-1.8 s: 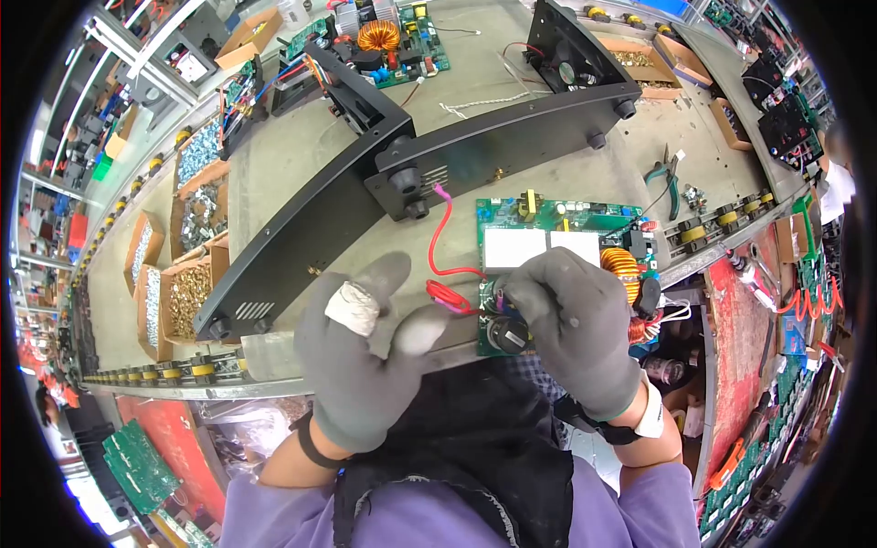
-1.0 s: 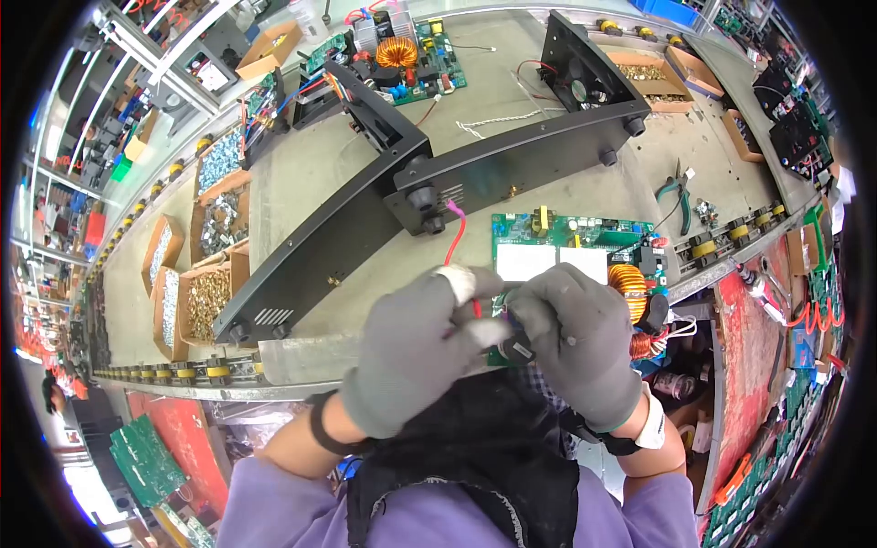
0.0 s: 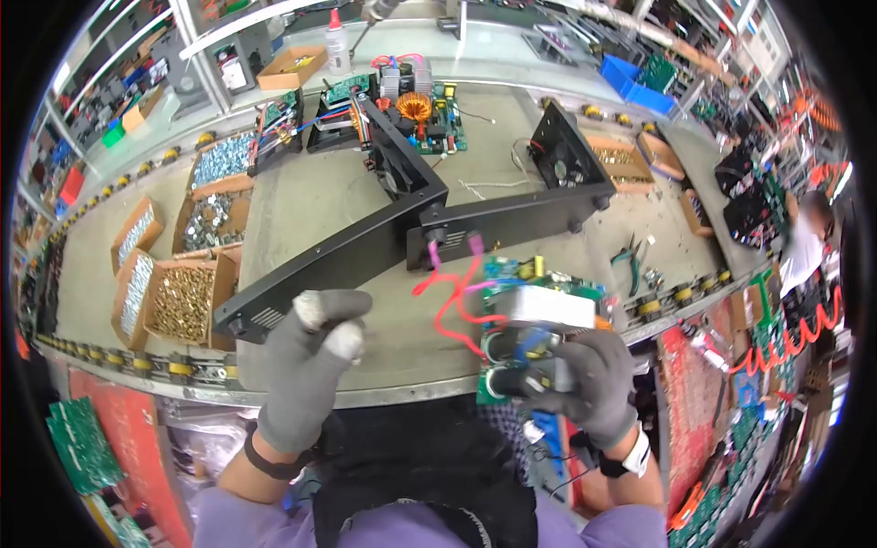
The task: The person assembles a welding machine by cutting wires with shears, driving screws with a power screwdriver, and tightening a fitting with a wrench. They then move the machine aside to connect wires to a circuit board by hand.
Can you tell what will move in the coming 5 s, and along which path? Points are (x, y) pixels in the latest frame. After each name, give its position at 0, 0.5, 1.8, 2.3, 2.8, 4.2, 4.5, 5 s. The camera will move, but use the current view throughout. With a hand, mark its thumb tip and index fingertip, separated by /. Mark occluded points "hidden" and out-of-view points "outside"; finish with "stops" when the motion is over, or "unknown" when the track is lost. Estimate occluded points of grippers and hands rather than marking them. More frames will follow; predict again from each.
green circuit board with heat sinks, coils and wires: (545, 329) (605, 312) (583, 301) stops
green circuit board with heat sinks, coils and wires: (418, 112) (418, 112) (418, 112) (419, 125) (516, 25) (436, 358) (420, 355) (360, 337)
black L-shaped metal chassis with fan: (349, 258) (349, 258) (349, 258) (349, 258) (349, 258) (356, 250) (326, 225) (315, 226)
left hand: (359, 327)/(365, 306) (537, 364)/(509, 306) (320, 70)/(320, 67) (430, 85)/(418, 69) outside (252, 304)/(254, 276) (228, 242)/(214, 200) (273, 350)/(280, 290)
right hand: (532, 398)/(566, 345) (638, 360)/(660, 334) (390, 393)/(373, 347) (405, 377)/(381, 361) (419, 374)/(415, 329) (554, 375)/(523, 361) (526, 354)/(503, 353) (448, 284)/(441, 261)

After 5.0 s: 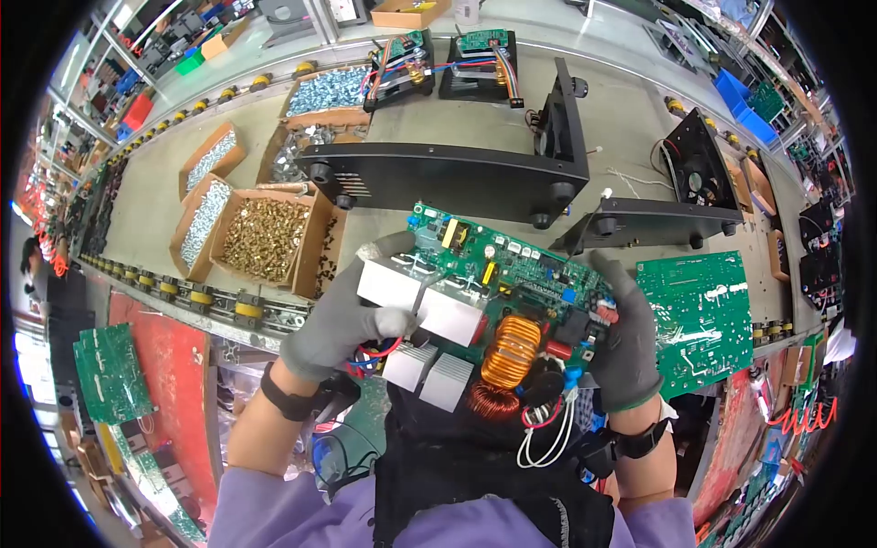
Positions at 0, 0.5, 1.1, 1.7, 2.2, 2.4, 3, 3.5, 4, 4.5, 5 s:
green circuit board with heat sinks, coils and wires: (486, 312) (477, 315) (470, 325) (481, 324) (477, 326) (472, 327) (465, 330) (469, 343) (475, 338) (467, 341) (456, 326)
left hand: (415, 325)/(407, 245) (407, 277)/(413, 259) (376, 283)/(389, 286) (380, 391)/(371, 299) (359, 326)/(353, 315) (355, 339)/(358, 335) (331, 333)/(352, 336) (369, 328)/(364, 243) (384, 329)/(381, 267) (386, 350)/(369, 280) (393, 323)/(389, 249)
right hand: (604, 279)/(591, 250) (566, 286)/(591, 242) (576, 296)/(592, 256) (633, 287)/(615, 257) (630, 278)/(611, 250) (611, 274)/(600, 249) (567, 322)/(560, 268) (750, 344)/(706, 243) (726, 377)/(680, 284) (493, 417)/(510, 339) (447, 328)/(457, 282)

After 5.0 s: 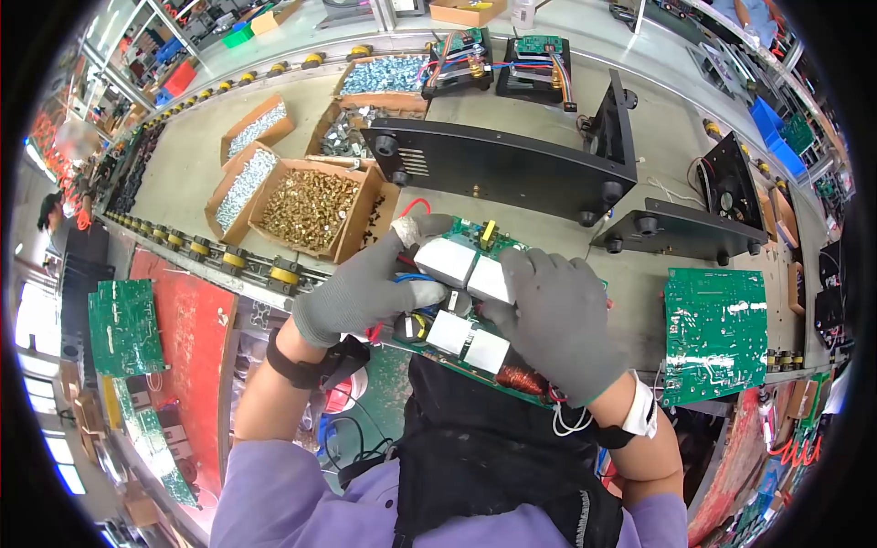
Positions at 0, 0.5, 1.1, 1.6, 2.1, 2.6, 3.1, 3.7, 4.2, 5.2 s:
green circuit board with heat sinks, coils and wires: (500, 308) (513, 302) (504, 305) (514, 308) (514, 308) (514, 308) (514, 308) (514, 308) (516, 317) (531, 321)
left hand: (446, 294)/(446, 225) (358, 233)/(367, 208) (408, 358)/(392, 307) (379, 298)/(383, 263) (379, 300)/(381, 255) (376, 280)/(379, 275) (384, 312)/(392, 290) (160, 236)/(168, 182) (347, 337)/(345, 296) (441, 346)/(458, 298)
right hand: (493, 308)/(510, 263) (528, 327)/(548, 268) (513, 303)/(527, 262) (442, 309)/(433, 262) (448, 300)/(446, 279) (455, 275)/(464, 287) (464, 400)/(461, 364) (548, 329)/(549, 287) (496, 283)/(502, 261) (684, 363)/(687, 341)

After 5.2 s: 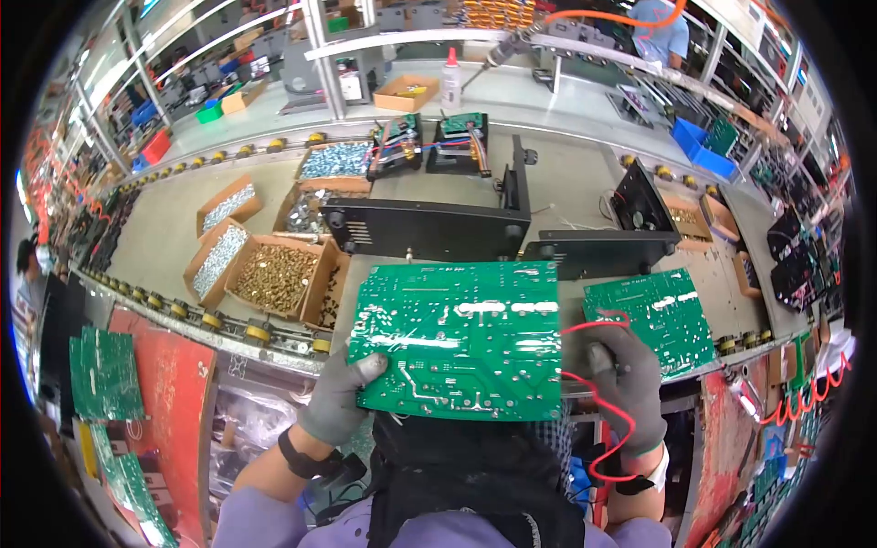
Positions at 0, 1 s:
left hand: (383, 356)/(397, 329) (388, 324)/(393, 328)
right hand: (599, 349)/(595, 330) (614, 243)/(624, 235)

